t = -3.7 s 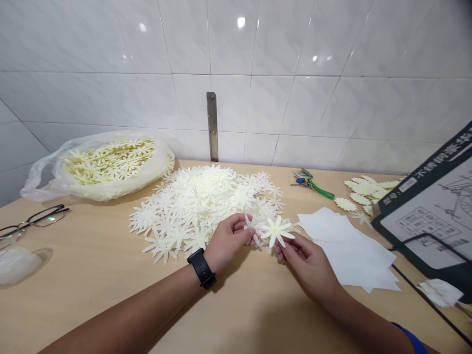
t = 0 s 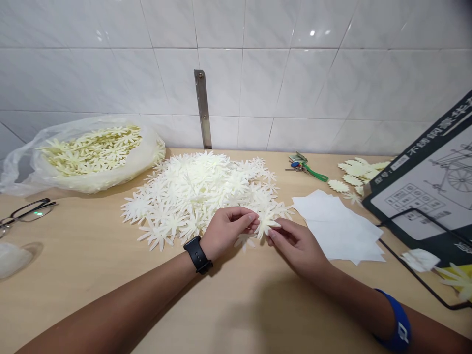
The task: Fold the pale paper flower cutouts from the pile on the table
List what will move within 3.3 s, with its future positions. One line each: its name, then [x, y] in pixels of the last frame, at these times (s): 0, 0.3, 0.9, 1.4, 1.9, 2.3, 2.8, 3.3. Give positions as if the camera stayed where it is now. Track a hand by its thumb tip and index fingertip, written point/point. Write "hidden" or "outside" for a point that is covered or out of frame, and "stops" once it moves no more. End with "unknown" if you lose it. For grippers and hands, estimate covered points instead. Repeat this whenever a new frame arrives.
stack of pale yellow flower cutouts: [265, 222] [266, 226] [271, 217] [264, 226] [267, 221] [283, 207] [274, 213] [265, 231]
left hand: [260, 216]/[262, 222] [265, 226]/[266, 229] [248, 208]/[249, 207] [265, 226]/[265, 234] [257, 217]/[256, 222] [258, 224]/[254, 232] [248, 206]/[250, 212] [265, 230]/[267, 229]
right hand: [268, 230]/[272, 243] [268, 231]/[270, 243] [272, 224]/[273, 235] [266, 232]/[268, 243] [270, 228]/[269, 237] [286, 214]/[284, 223] [277, 220]/[276, 230] [267, 234]/[268, 244]

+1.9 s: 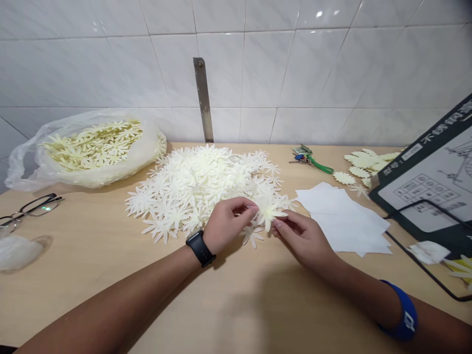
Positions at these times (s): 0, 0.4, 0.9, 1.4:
stack of pale yellow flower cutouts: [270, 213] [287, 199] [278, 206] [269, 224]
left hand: [260, 210]/[259, 215] [261, 216]/[257, 224] [251, 199]/[253, 205] [268, 222]/[270, 222]
right hand: [273, 220]/[272, 230] [290, 206]/[287, 216] [281, 213]/[279, 223] [270, 226]/[271, 236]

